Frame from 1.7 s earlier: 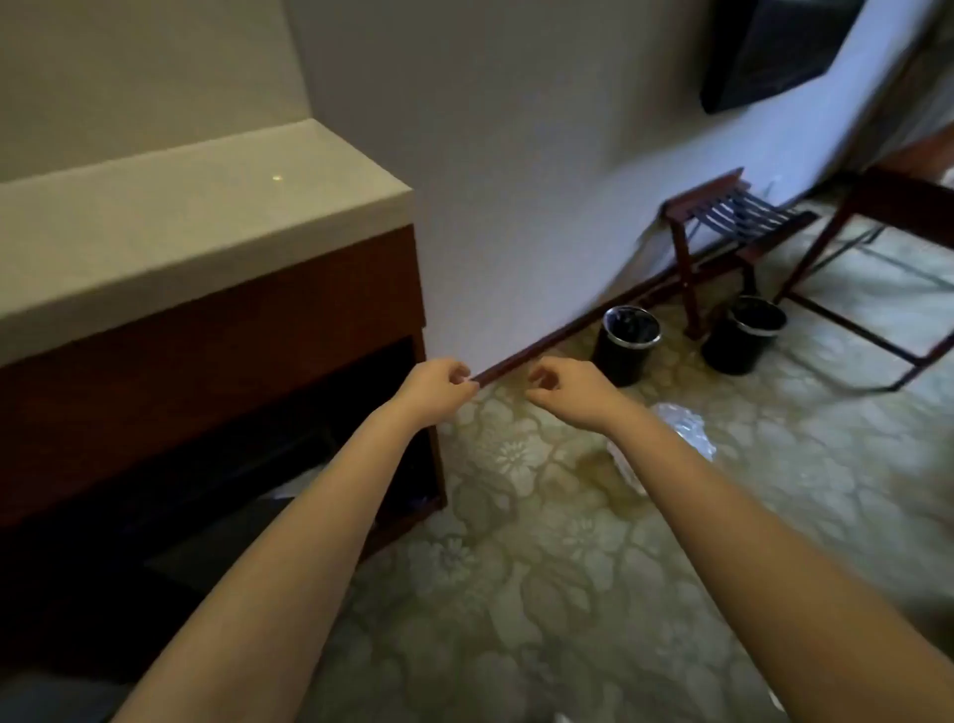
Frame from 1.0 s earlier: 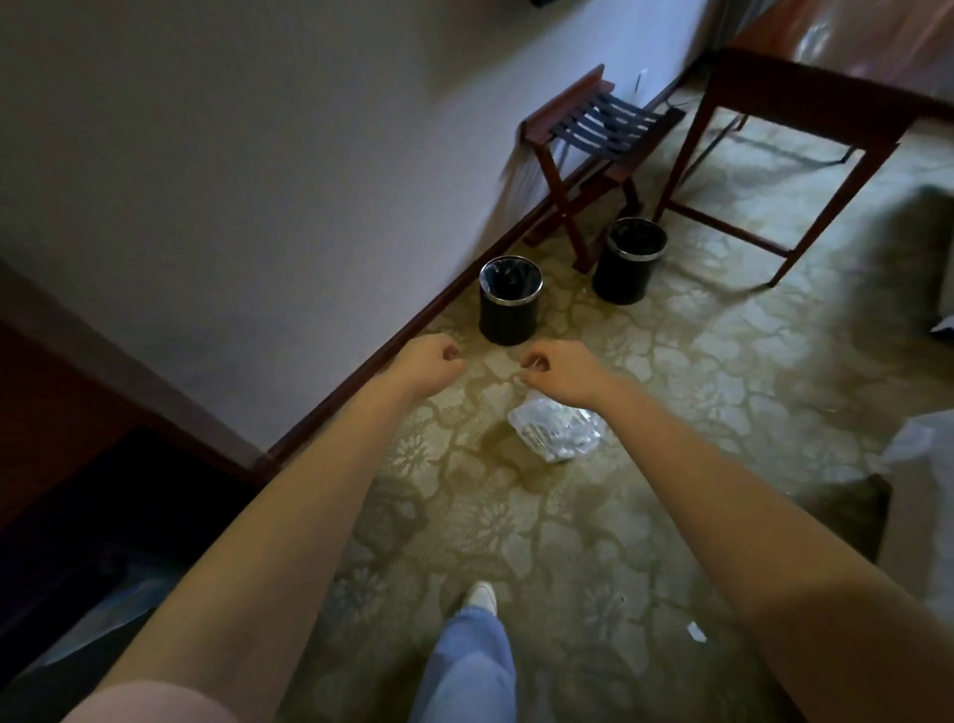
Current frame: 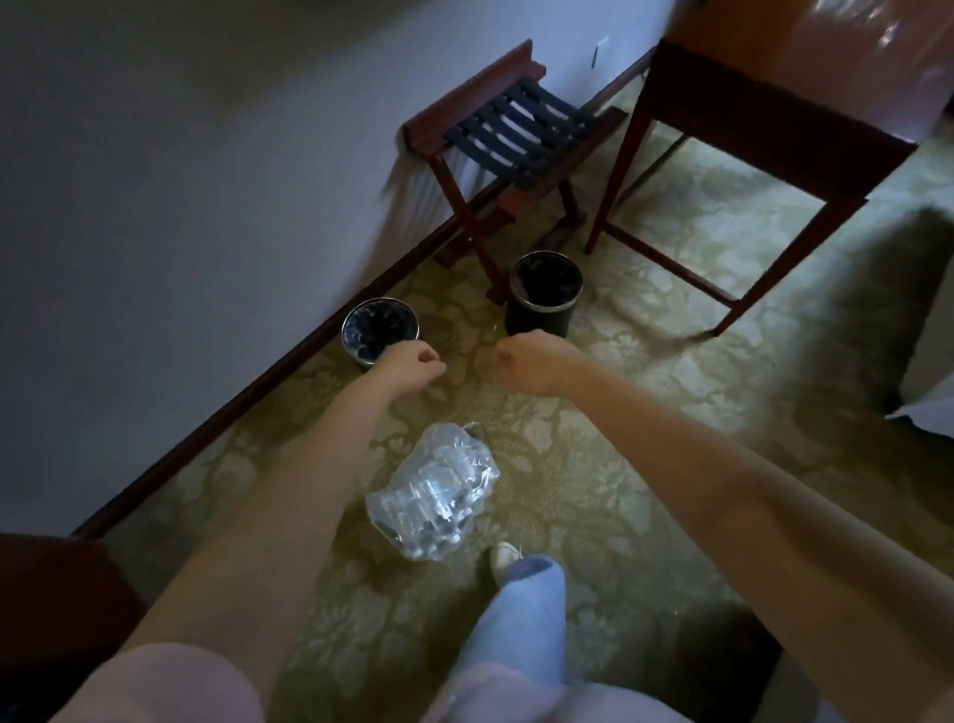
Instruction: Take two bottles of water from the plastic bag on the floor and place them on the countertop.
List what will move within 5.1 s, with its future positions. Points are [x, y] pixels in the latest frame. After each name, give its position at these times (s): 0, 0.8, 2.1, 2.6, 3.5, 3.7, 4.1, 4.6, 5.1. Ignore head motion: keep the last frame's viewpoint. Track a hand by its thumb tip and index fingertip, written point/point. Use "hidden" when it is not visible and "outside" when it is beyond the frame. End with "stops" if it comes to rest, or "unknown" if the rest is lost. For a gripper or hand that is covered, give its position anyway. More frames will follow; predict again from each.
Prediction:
clear water bottle with white cap: hidden hidden hidden [423, 506] [432, 551] [438, 548] [437, 542] [433, 532] [426, 522]
left hand: [444, 362]/[442, 360] [439, 406]/[448, 408] [447, 538]/[448, 536] [447, 513]/[428, 527] [417, 542]/[415, 547] [424, 541]/[422, 543] [424, 529]/[422, 534] [419, 519]/[414, 526] [411, 502]/[407, 512]
right hand: [501, 367]/[499, 362] [458, 329]/[446, 332] [450, 506]/[424, 518] [440, 507]/[414, 500] [454, 504]/[445, 516] [464, 508]/[448, 521] [451, 499]/[437, 502] [420, 500]/[415, 494] [412, 473]/[406, 464]

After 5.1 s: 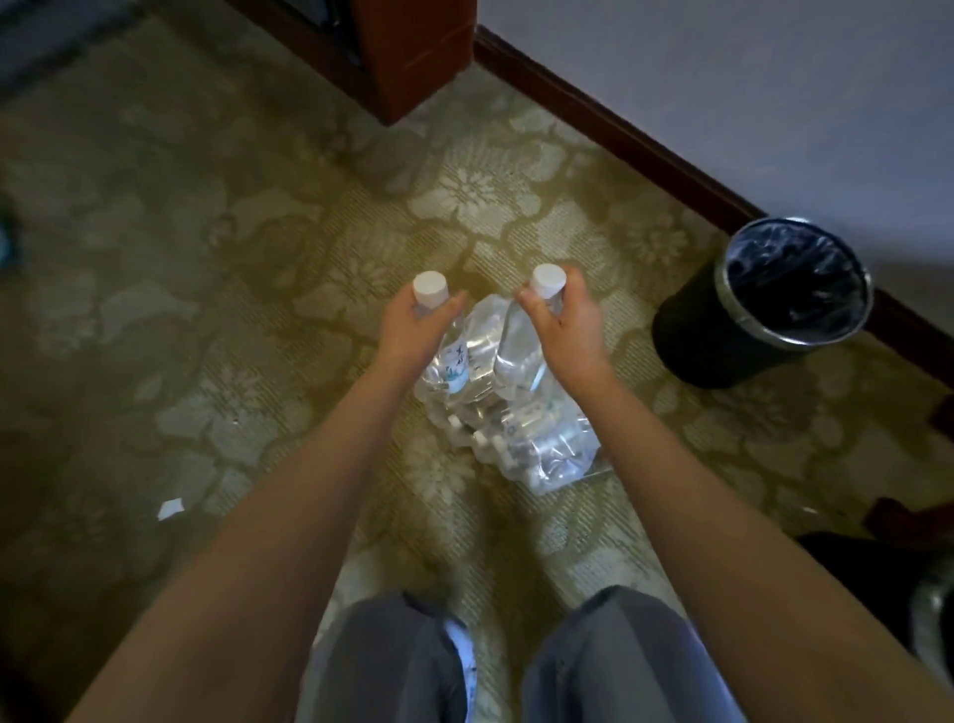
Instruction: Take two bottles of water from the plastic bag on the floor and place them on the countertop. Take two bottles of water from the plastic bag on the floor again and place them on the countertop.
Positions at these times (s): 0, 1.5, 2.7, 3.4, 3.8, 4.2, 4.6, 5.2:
clear water bottle with white cap: [443, 343] hidden hidden outside outside outside hidden hidden
clear water bottle with white cap: [528, 338] hidden hidden outside hidden hidden hidden hidden

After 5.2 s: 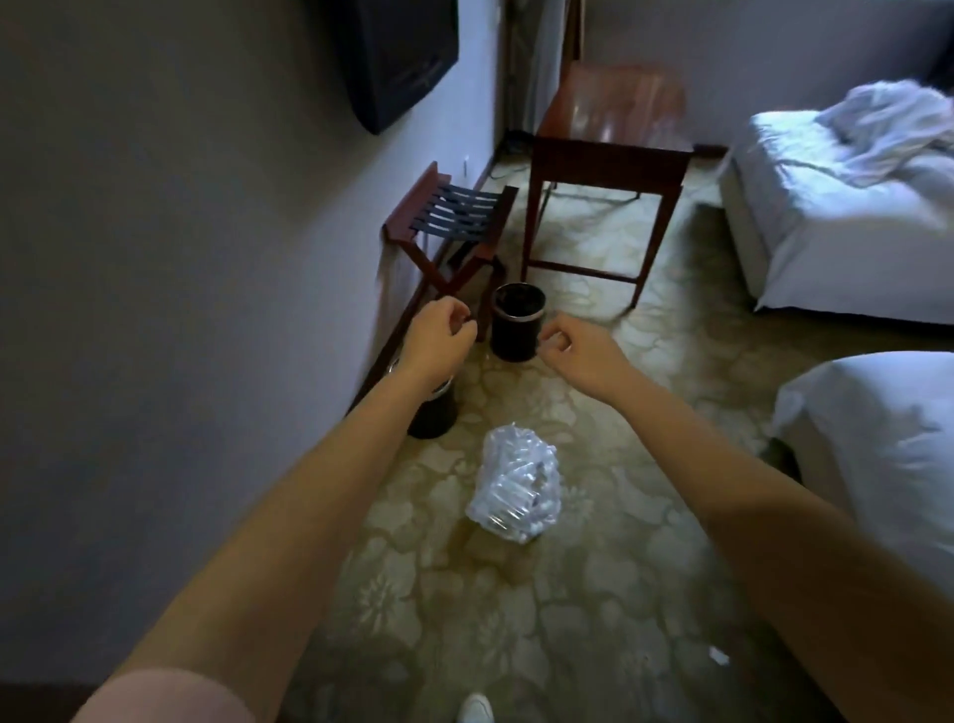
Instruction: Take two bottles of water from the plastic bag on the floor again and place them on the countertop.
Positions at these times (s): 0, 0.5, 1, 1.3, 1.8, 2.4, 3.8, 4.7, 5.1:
clear water bottle with white cap: hidden hidden hidden hidden hidden hidden [520, 482] [551, 502] [544, 499]
left hand: [474, 320]/[469, 312] [612, 254]/[608, 256] [592, 231]/[585, 235] [570, 219]/[564, 222] [559, 280]/[553, 290] [565, 433]/[563, 440] [531, 479]/[523, 503] [534, 503]/[535, 511] [528, 496]/[527, 504]
right hand: [539, 345]/[537, 339] [668, 267]/[663, 270] [639, 232]/[633, 235] [599, 219]/[596, 223] [568, 258]/[561, 266] [558, 407]/[559, 409] [534, 480]/[512, 489] [528, 512]/[509, 530] [530, 488]/[508, 503]

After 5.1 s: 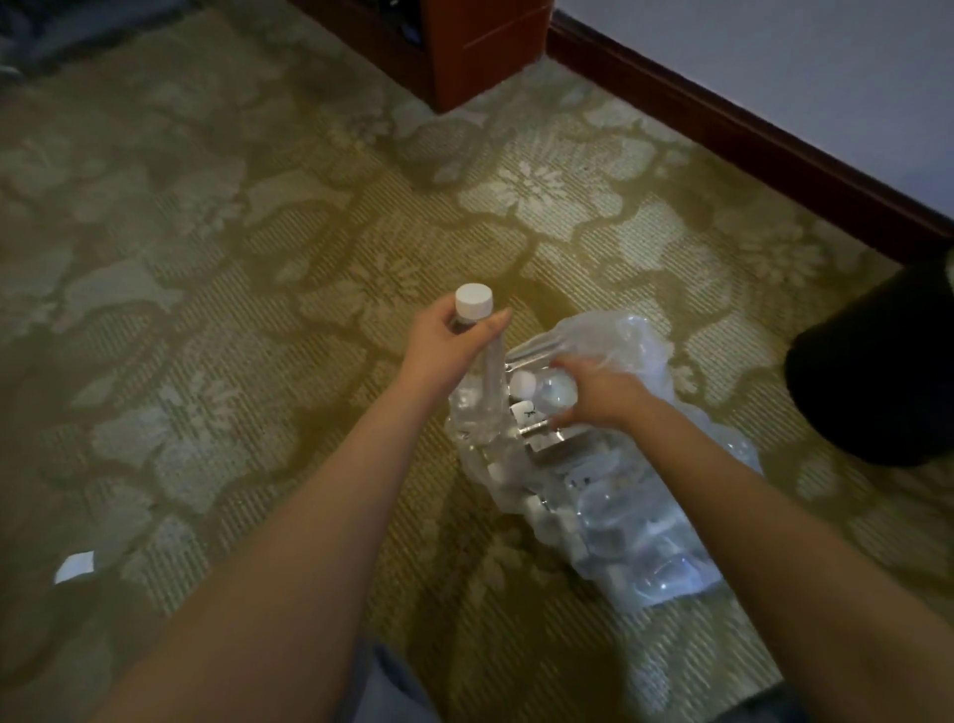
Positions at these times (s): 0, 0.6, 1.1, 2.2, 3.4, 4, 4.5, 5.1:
clear water bottle with white cap: [479, 370] [503, 379] hidden hidden hidden hidden hidden outside
clear water bottle with white cap: [559, 392] [686, 327] hidden hidden hidden hidden hidden outside
left hand: [506, 313]/[491, 310] [549, 302]/[515, 299] unknown
right hand: [547, 427]/[545, 363] [633, 330]/[676, 289] unknown

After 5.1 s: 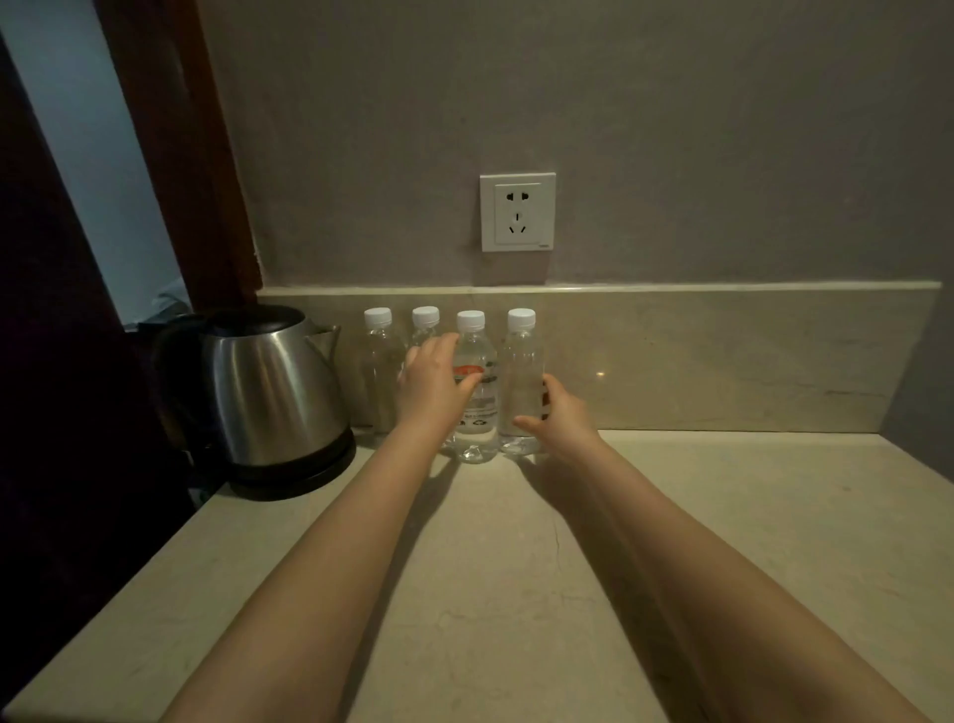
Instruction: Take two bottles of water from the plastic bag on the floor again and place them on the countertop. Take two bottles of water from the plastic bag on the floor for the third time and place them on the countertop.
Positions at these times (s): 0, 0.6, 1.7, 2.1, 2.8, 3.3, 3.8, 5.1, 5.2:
left hand: [478, 369]/[456, 333] [488, 427]/[455, 341] outside unknown
right hand: [511, 420]/[532, 380] [515, 420]/[535, 384] outside unknown

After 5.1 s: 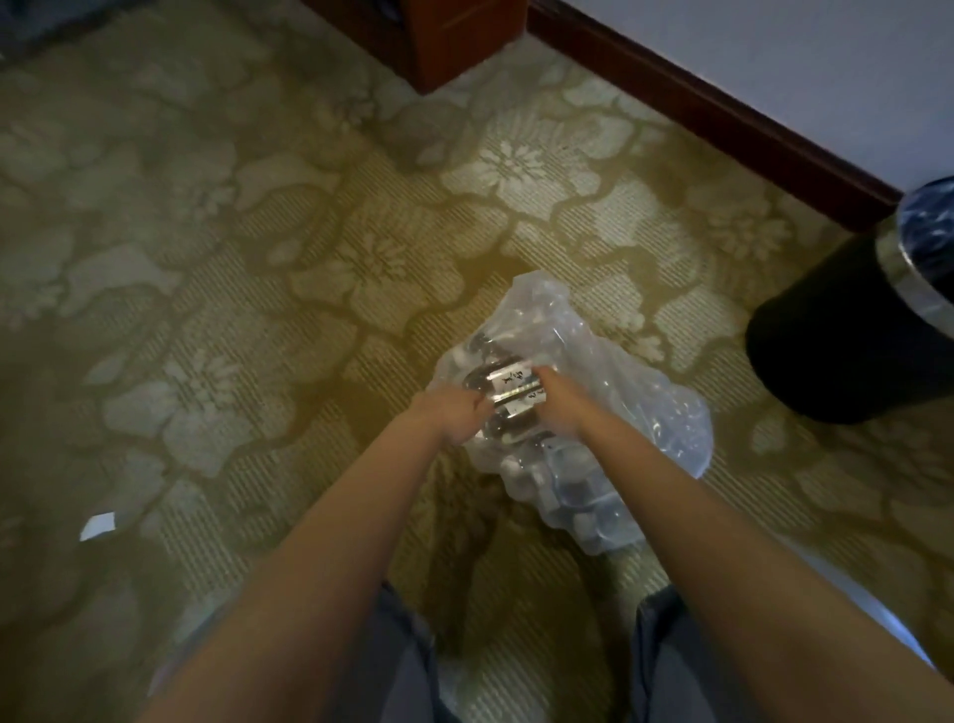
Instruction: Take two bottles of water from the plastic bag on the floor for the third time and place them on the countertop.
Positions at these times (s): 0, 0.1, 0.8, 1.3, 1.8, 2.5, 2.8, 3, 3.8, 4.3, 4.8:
clear water bottle with white cap: hidden hidden [512, 387] [493, 347] [428, 339] [435, 343] [431, 324] [414, 303] hidden hidden hidden
left hand: [489, 392]/[483, 402] [480, 397]/[475, 407] [477, 390]/[462, 393] [517, 377]/[502, 357] [461, 363]/[436, 359] [463, 367]/[443, 362] [472, 348]/[446, 342] [461, 323]/[432, 324] unknown
right hand: [537, 406]/[528, 372] [528, 404]/[519, 374] [497, 406]/[504, 354] [494, 306]/[494, 313] [477, 372]/[483, 346] [492, 369]/[521, 335] [486, 332]/[507, 324] [514, 321]/[505, 332] unknown

